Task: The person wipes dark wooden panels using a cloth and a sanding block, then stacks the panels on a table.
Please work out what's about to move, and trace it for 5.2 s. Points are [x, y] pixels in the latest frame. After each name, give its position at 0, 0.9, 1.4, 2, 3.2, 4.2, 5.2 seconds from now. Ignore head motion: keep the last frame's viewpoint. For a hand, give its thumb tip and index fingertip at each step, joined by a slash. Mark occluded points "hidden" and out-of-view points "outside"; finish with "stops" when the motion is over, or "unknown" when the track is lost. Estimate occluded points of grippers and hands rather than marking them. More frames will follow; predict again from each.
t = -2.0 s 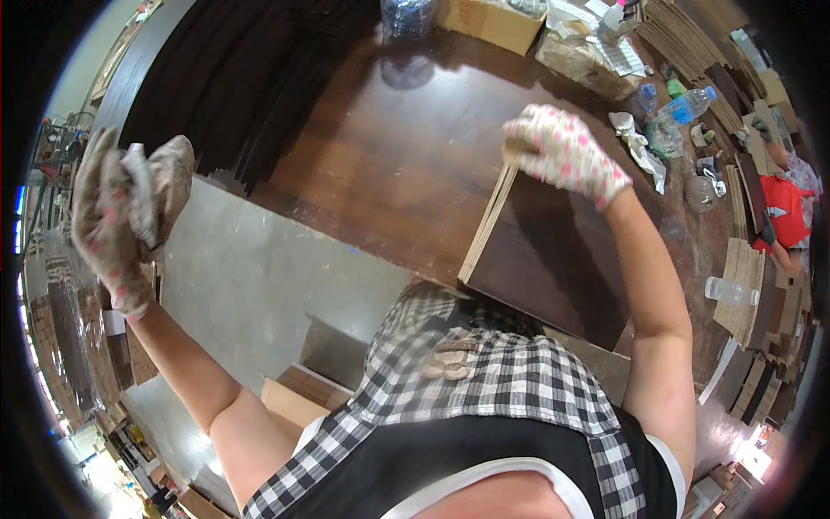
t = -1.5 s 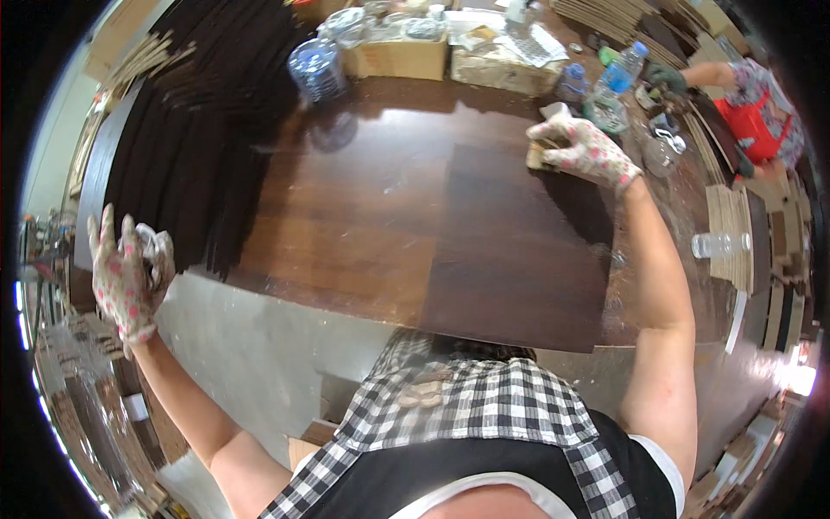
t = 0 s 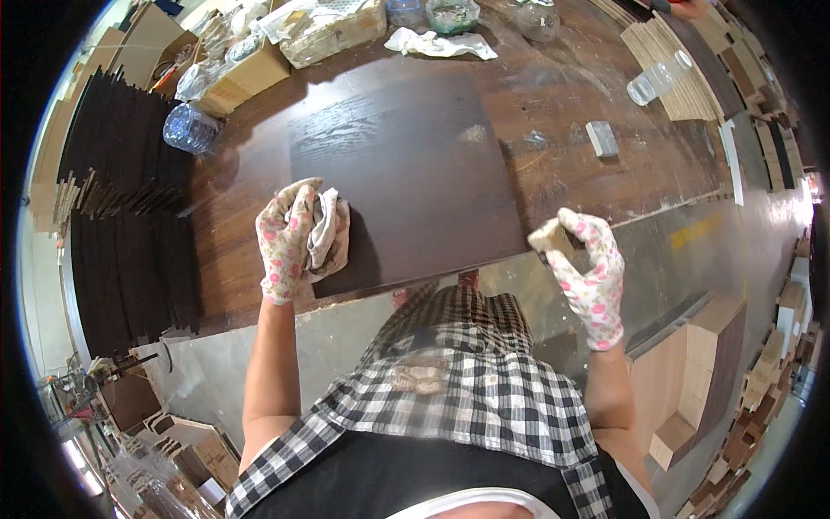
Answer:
stained white cloth: [329, 234] [293, 274] [290, 273] [251, 259] [285, 244] [322, 232] [275, 292]
sanding block: [550, 239] [502, 243] [378, 286] [329, 61] [514, 182] [602, 119] [459, 148]
dark wooden panel: [405, 175] [405, 175] [405, 175] [405, 175] [405, 175] [457, 169] [385, 216]
left hand: [307, 192]/[315, 184] [257, 252]/[257, 239] [251, 254]/[255, 242] [218, 236]/[223, 216] [283, 256]/[266, 228] [331, 261]/[330, 219] [262, 240]/[269, 230]
right hand: [551, 257]/[561, 219] [501, 251]/[511, 218] [391, 294]/[370, 269] [341, 64]/[341, 29] [527, 187]/[535, 150] [625, 133]/[623, 89] [472, 148]/[477, 104]

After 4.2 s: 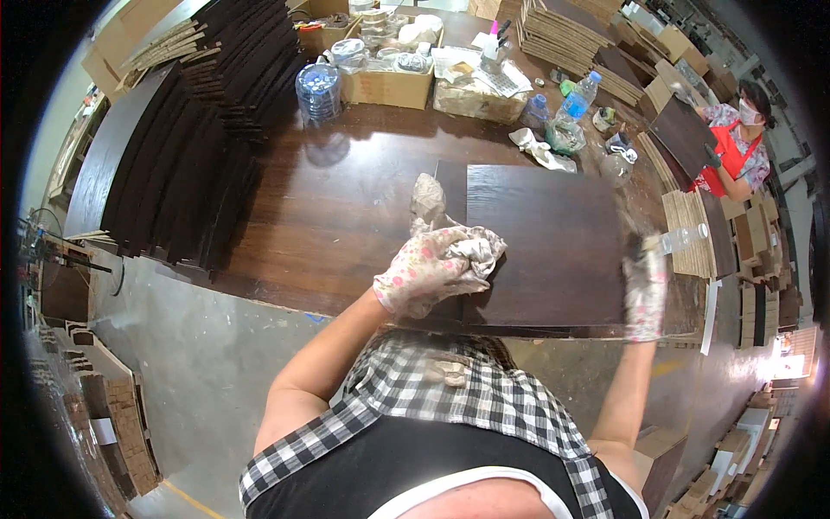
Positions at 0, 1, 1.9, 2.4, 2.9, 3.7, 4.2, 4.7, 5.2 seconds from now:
stained white cloth: [460, 243] [378, 269] [504, 239] [512, 270] [500, 286] [524, 283] [532, 274] [514, 264] [403, 243]
sanding block: [639, 244] [561, 232] [562, 241] [575, 209] [428, 170] [575, 196] [592, 204] [591, 326] [566, 327]
dark wooden panel: [545, 244] [473, 255] [487, 253] stops
left hand: [463, 264]/[465, 236] [397, 223]/[393, 219] [512, 267]/[513, 235] [499, 268]/[514, 250] [491, 305]/[493, 283] [514, 287]/[535, 268] [524, 258]/[534, 244] [506, 239]/[507, 234] [354, 203]/[397, 192]
right hand: [651, 253]/[653, 232] [571, 235]/[578, 211] [570, 248]/[576, 225] [578, 217]/[585, 195] [433, 177]/[427, 155] [577, 202]/[583, 186] [593, 213]/[600, 198] [584, 341]/[600, 316] [556, 331]/[578, 310]

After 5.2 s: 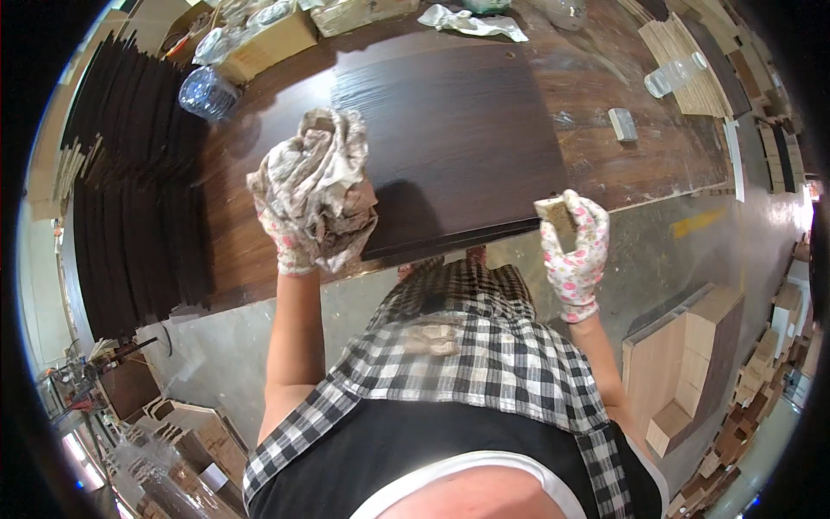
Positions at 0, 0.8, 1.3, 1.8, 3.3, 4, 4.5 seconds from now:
stained white cloth: [322, 188] [319, 219] [318, 221] [302, 232] [486, 122] [423, 204] [506, 221]
sanding block: [555, 217] [584, 201] [625, 205] [410, 221] [445, 221] [573, 183] [454, 88]
dark wooden panel: [447, 145] [447, 145] [447, 145] [447, 145] [447, 145] [365, 184] [400, 184]
left hand: [254, 177]/[286, 143] [285, 208]/[303, 183] [312, 213]/[304, 190] [248, 231]/[267, 202] [462, 132]/[468, 102] [420, 232]/[431, 198] [513, 260]/[531, 248]
right hand: [544, 224]/[563, 191] [578, 207]/[599, 186] [612, 207]/[630, 188] [420, 230]/[393, 203] [454, 230]/[430, 200] [596, 184]/[591, 158] [467, 82]/[458, 64]

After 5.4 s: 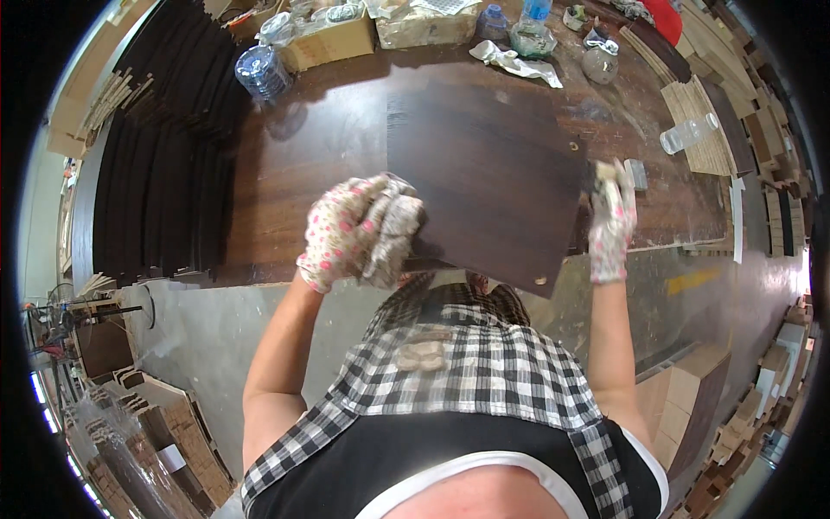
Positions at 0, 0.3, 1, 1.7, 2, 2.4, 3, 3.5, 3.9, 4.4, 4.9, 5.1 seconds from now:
stained white cloth: [392, 234] [416, 241] [346, 267] [89, 334] [90, 314] [127, 371] [355, 232] [438, 190] [450, 184] [441, 189] [436, 155] [376, 141]
sanding block: [600, 178] [614, 182] [535, 93] [473, 62] [492, 88] [403, 238] [396, 210] [429, 85] [572, 90] [600, 251] [505, 248] [429, 247]
dark wooden panel: [486, 182] [497, 178] [430, 155] [69, 237] [80, 204] stops
left hand: [383, 203]/[387, 182] [412, 194]/[412, 194] [349, 217]/[361, 222] [59, 332]/[56, 305] [53, 319]/[52, 288] [111, 335]/[140, 306] [370, 262]/[346, 227] [425, 216]/[418, 179] [443, 204]/[440, 175] [425, 199]/[414, 180] [411, 167]/[417, 157] [345, 149]/[359, 135]
right hand: [609, 179]/[613, 160] [627, 189]/[627, 170] [550, 98]/[554, 63] [499, 59]/[491, 40] [501, 84]/[491, 66] [412, 242]/[388, 228] [409, 213]/[386, 205] [439, 85]/[423, 73] [579, 90]/[574, 77] [605, 252]/[602, 225] [495, 263]/[509, 229] [438, 265]/[433, 234]

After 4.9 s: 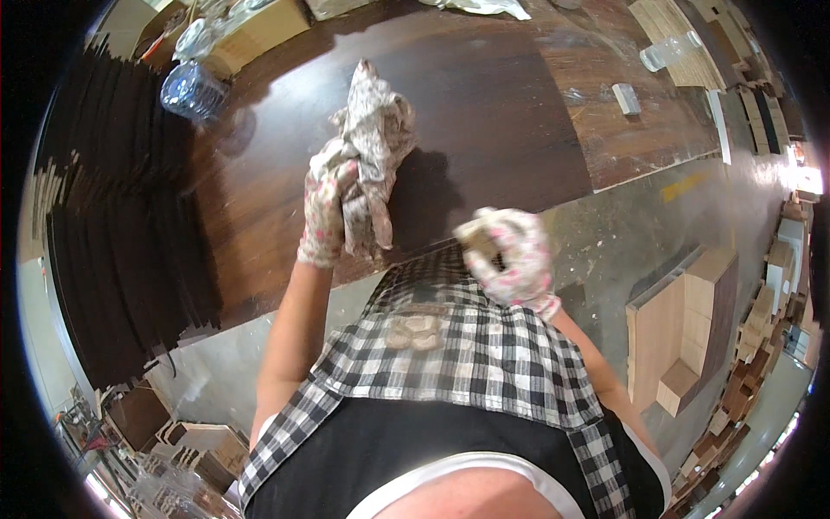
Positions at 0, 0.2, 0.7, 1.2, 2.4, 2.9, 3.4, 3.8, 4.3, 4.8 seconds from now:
stained white cloth: [372, 149] [309, 148] [295, 146] [450, 124] [231, 247] [379, 184] [240, 168] [236, 158] [232, 147] [445, 159]
sanding block: [477, 239] [388, 259] [643, 192] [557, 148] [559, 128] [558, 102] outside [548, 94] [537, 63] [358, 65]
dark wooden panel: [467, 136] [467, 136] [467, 136] [467, 136] [467, 136] [467, 136] [333, 96] [291, 212] [425, 150] [425, 150]
left hand: [347, 171]/[352, 156] [276, 169]/[291, 147] [279, 182]/[280, 165] [453, 173]/[472, 136] [221, 242]/[210, 225] [377, 180]/[366, 159] [204, 153]/[210, 134] [190, 204]/[187, 185] [222, 140]/[214, 134] [427, 235]/[424, 182]
right hand: [470, 256]/[476, 217] [404, 274]/[387, 244] [631, 188]/[650, 171] [566, 159]/[582, 135] [568, 142]/[583, 113] [567, 102]/[578, 80] outside [560, 95]/[567, 76] [545, 70]/[548, 43] [359, 68]/[349, 53]

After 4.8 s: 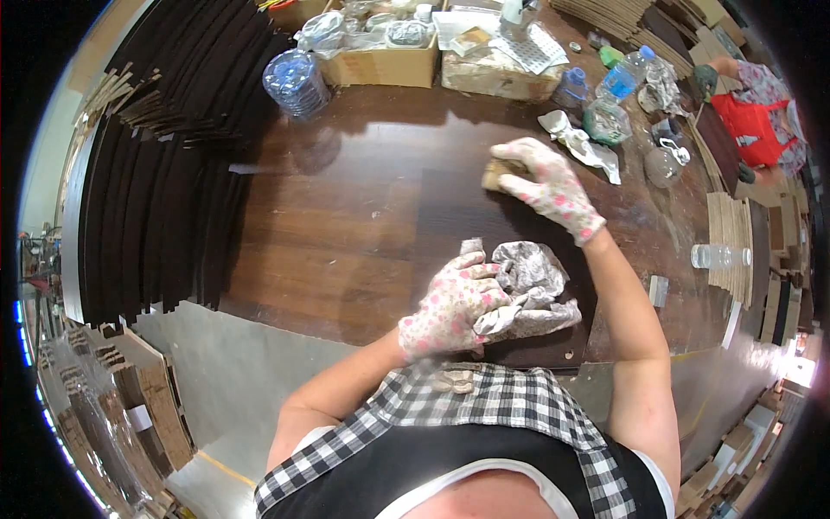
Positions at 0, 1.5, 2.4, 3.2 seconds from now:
stained white cloth: [525, 292] [462, 237] [454, 226] [326, 283]
sanding block: [502, 175] [585, 347] [585, 341] [452, 195]
left hand: [485, 336]/[505, 304] [444, 228]/[446, 210] [433, 203]/[439, 183] [292, 278]/[303, 263]
right hand: [502, 181]/[499, 156] [575, 351]/[605, 338] [578, 343]/[600, 332] [451, 200]/[442, 180]

